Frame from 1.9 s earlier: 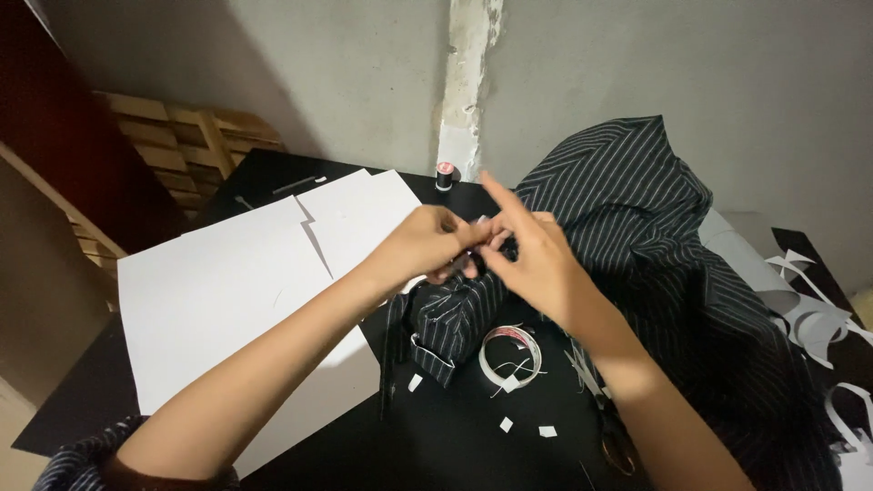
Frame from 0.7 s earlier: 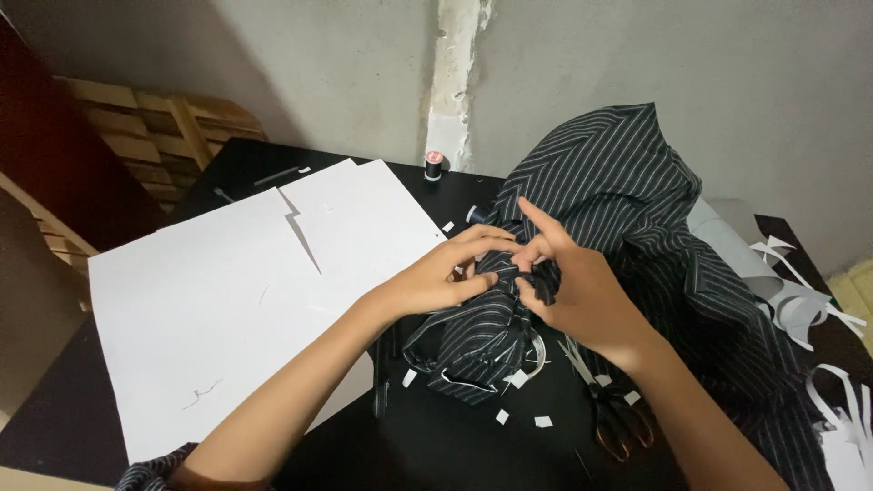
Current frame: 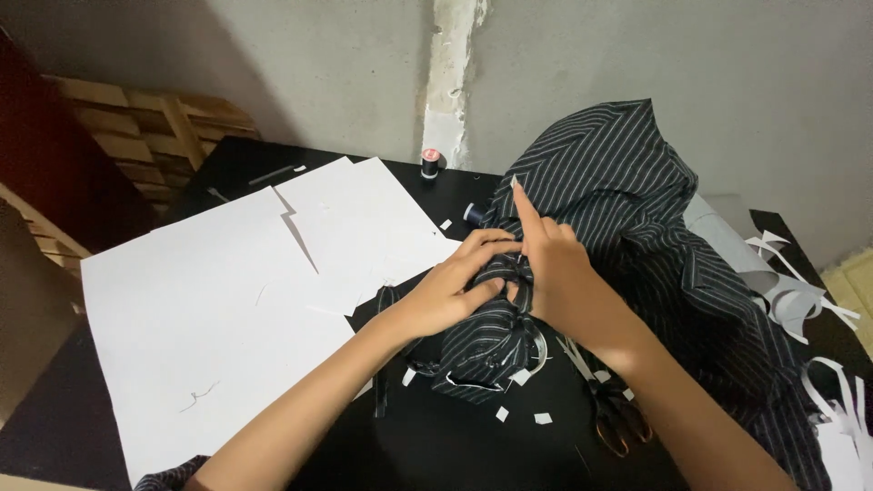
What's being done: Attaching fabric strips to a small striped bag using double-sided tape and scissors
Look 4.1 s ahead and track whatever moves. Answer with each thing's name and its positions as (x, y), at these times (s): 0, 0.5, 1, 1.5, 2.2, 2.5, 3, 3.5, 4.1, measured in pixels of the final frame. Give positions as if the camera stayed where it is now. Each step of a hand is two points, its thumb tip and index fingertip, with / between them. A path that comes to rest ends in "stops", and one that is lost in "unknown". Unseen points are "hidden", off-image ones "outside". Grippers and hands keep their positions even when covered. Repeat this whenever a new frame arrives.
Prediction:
small striped bag: (484, 334) (482, 331) (485, 338) (490, 341) (474, 320) (473, 314) (476, 308) (483, 309) (491, 310)
small piece of white tape: (516, 183) (553, 196) (526, 213) (513, 216) (537, 315) (519, 337) hidden hidden (591, 259)
left hand: (499, 282)/(521, 249) (485, 287)/(499, 234) (476, 288)/(487, 241) (483, 297)/(500, 260) (481, 378)/(460, 359) (471, 380)/(464, 366) (469, 380)/(469, 362) (478, 373)/(473, 352) (496, 357)/(494, 355)
right hand: (515, 293)/(517, 188) (538, 267)/(548, 198) (515, 287)/(523, 214) (515, 292)/(512, 220) (495, 369)/(536, 322) (478, 379)/(515, 344) (478, 368)/(498, 379) (493, 360)/(512, 376) (530, 332)/(587, 268)

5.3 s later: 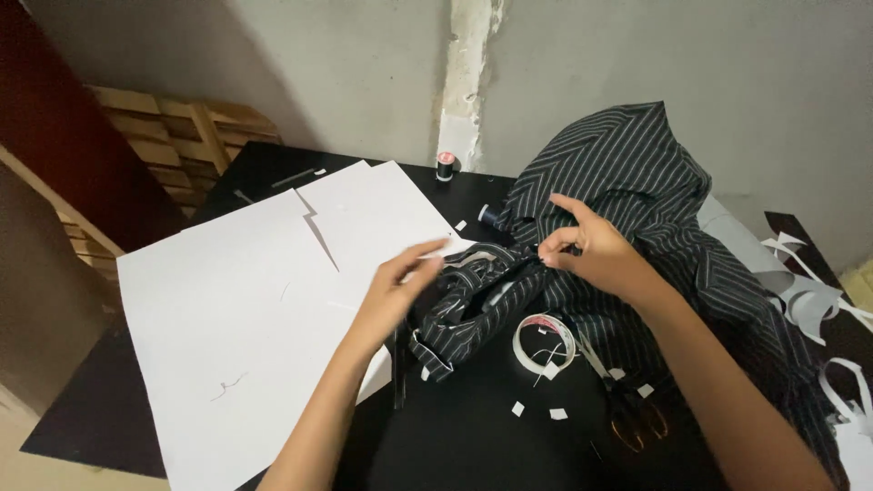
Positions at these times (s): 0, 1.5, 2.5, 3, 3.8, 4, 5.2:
small striped bag: (475, 303) (462, 295) (438, 280) (480, 302) (479, 309) (478, 307) (451, 287)
small piece of white tape: (552, 196) (565, 211) (706, 225) (577, 285) (611, 293) (619, 294) outside
left hand: (436, 258)/(442, 242) (493, 335)/(503, 301) (480, 318)/(490, 324) (511, 340)/(497, 403) (515, 355)/(515, 390) (517, 347)/(504, 400) (443, 334)/(444, 339)
right hand: (543, 267)/(551, 203) (540, 253)/(561, 218) (645, 277)/(690, 233) (534, 353)/(575, 294) (538, 355)/(551, 329) (553, 352)/(614, 303) outside

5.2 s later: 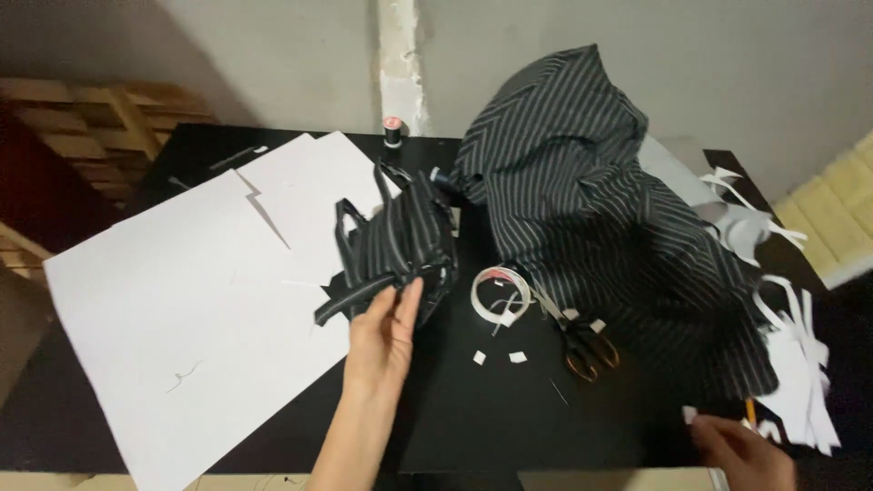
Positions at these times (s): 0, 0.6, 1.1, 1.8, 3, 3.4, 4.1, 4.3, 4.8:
small striped bag: (402, 245) (373, 255) (355, 248) stops
large striped fabric: (600, 218) (600, 218) (600, 218) (600, 218) (592, 98) (558, 146) (579, 147) (579, 147) (570, 144)
roll of double-sided tape: (499, 295) (499, 295) (499, 295) (499, 295) (499, 295) (494, 290) (445, 259) (430, 252) (409, 255)
small piece of white tape: (689, 413) (651, 428) stops
left hand: (393, 289)/(394, 293) (385, 298)/(383, 301) (383, 294)/(361, 330) (274, 338)/(288, 335) (476, 332)/(486, 313) (501, 320)/(508, 289) (459, 279)/(462, 275) (448, 275)/(450, 271) (423, 275)/(421, 270)
right hand: (696, 422)/(690, 417) (648, 426)/(697, 453) (681, 413)/(678, 436) (642, 363)/(634, 382) (664, 42)/(695, 20) (583, 150)/(595, 109) (713, 246)/(699, 244) (660, 281)/(647, 271) (597, 204)/(578, 181)

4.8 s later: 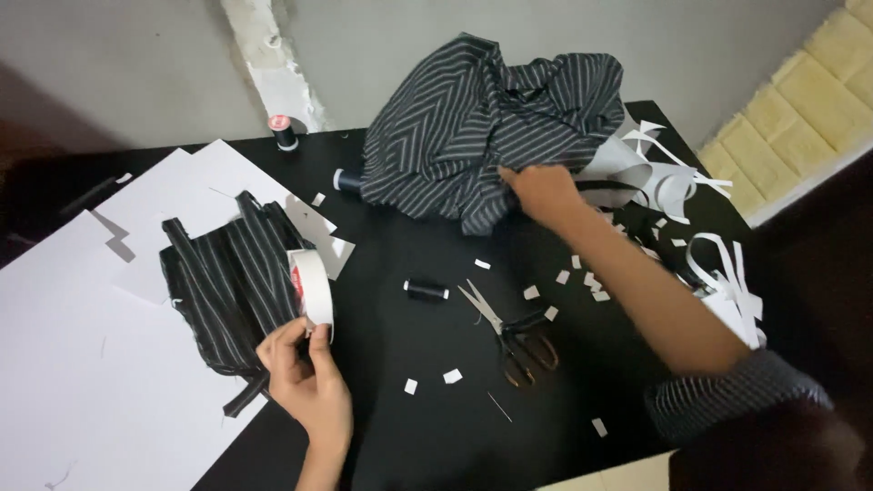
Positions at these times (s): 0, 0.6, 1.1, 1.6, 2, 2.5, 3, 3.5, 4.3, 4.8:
small striped bag: (232, 289) (232, 289) (232, 289) (232, 289) (232, 289) (232, 289) (232, 289) (232, 289) (227, 278) (67, 294)
large striped fabric: (477, 130) (486, 111) (492, 114) stops
roll of double-sided tape: (311, 291) (310, 294) (340, 290) (332, 292) (333, 292) (345, 295) (343, 293) (430, 324) stops
left hand: (316, 328)/(312, 322) (305, 327)/(298, 314) (319, 328)/(317, 313) (322, 332)/(318, 322) (325, 335)/(322, 325) (340, 336)/(337, 328) (341, 336)/(338, 326) (418, 368)/(428, 337) (170, 360)/(169, 297) outside
right hand: (519, 193)/(495, 169) (479, 140)/(497, 94) (468, 154)/(461, 136) (492, 254)/(478, 242) (507, 378)/(523, 317) (520, 357)/(518, 348) (545, 325)/(545, 283) (552, 324)/(542, 299) (502, 401)/(515, 340) (542, 366)/(541, 350)

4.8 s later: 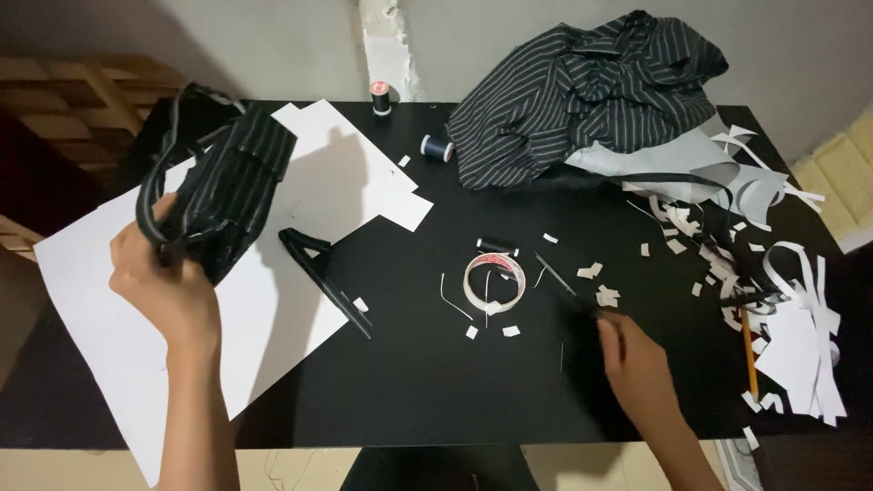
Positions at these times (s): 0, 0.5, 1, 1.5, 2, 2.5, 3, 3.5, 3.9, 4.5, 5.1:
small striped bag: (225, 191) (198, 209) (246, 230) (250, 244) stops
roll of double-sided tape: (494, 282) (494, 282) (494, 282) (494, 282) (494, 282) (494, 282) (528, 280) (352, 322) (360, 330) (358, 321) (418, 296)
scissors: (584, 303) (619, 317) (628, 312) (642, 310) (615, 302) (616, 305) (617, 308) (617, 308) (626, 312) (704, 284) (704, 284)
left hand: (173, 262)/(173, 199) (142, 277)/(136, 224) (199, 293)/(202, 229) (379, 360)/(388, 329) (552, 445)/(561, 390) (511, 466)/(531, 452) (417, 357)/(425, 329) (304, 310)/(312, 278) (310, 315)/(316, 286) (309, 309)/(310, 279) (386, 277)/(389, 252)
right hand: (601, 330)/(600, 318) (654, 336)/(645, 318) (677, 345)/(669, 330) (686, 350)/(671, 326) (616, 340)/(628, 316) (597, 339)/(599, 314) (536, 314)/(526, 305) (389, 367)/(397, 312) (528, 288)/(535, 253) (585, 243)/(598, 219) (578, 203)/(577, 197)

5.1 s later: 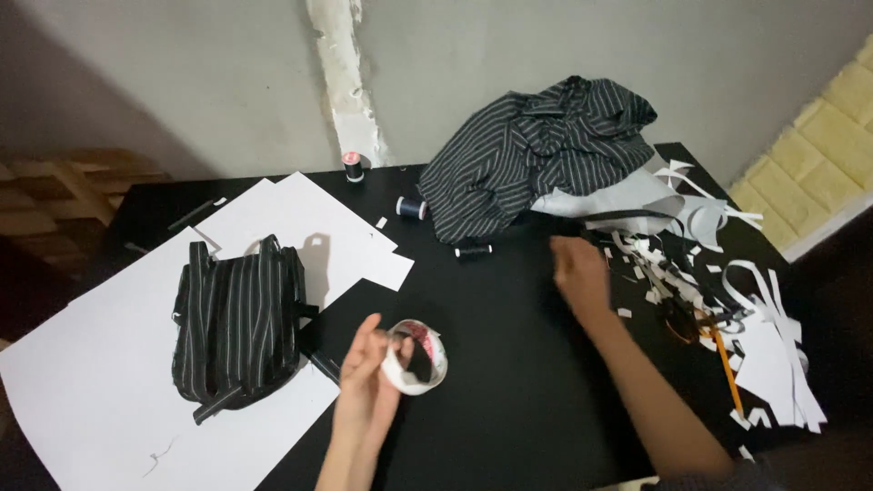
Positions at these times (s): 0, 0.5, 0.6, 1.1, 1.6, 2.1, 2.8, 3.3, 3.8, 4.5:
roll of double-sided tape: (413, 357) (418, 342) (424, 341) (424, 341) (424, 341) (424, 341) (424, 341) (424, 341) (428, 335) hidden
slim black thread spool: (473, 250) (464, 238) (459, 238) (463, 250) (466, 252) (474, 291) (475, 312) (466, 315) hidden hidden
left hand: (380, 343)/(380, 317) (391, 315)/(387, 304) (399, 305)/(398, 297) (405, 288)/(409, 290) (446, 291)/(443, 291) (433, 288)/(429, 286) (337, 276)/(334, 272) (105, 309)/(105, 312) (294, 299)/(293, 295) (410, 264)/(410, 258)
right hand: (551, 248)/(549, 242) (469, 240)/(455, 239) (469, 238)/(446, 234) (473, 254)/(450, 244) (461, 269)/(457, 252) (465, 277)/(452, 278) (453, 287)/(451, 295) (445, 288)/(447, 297) (405, 373)/(416, 340) (416, 254)/(390, 250)

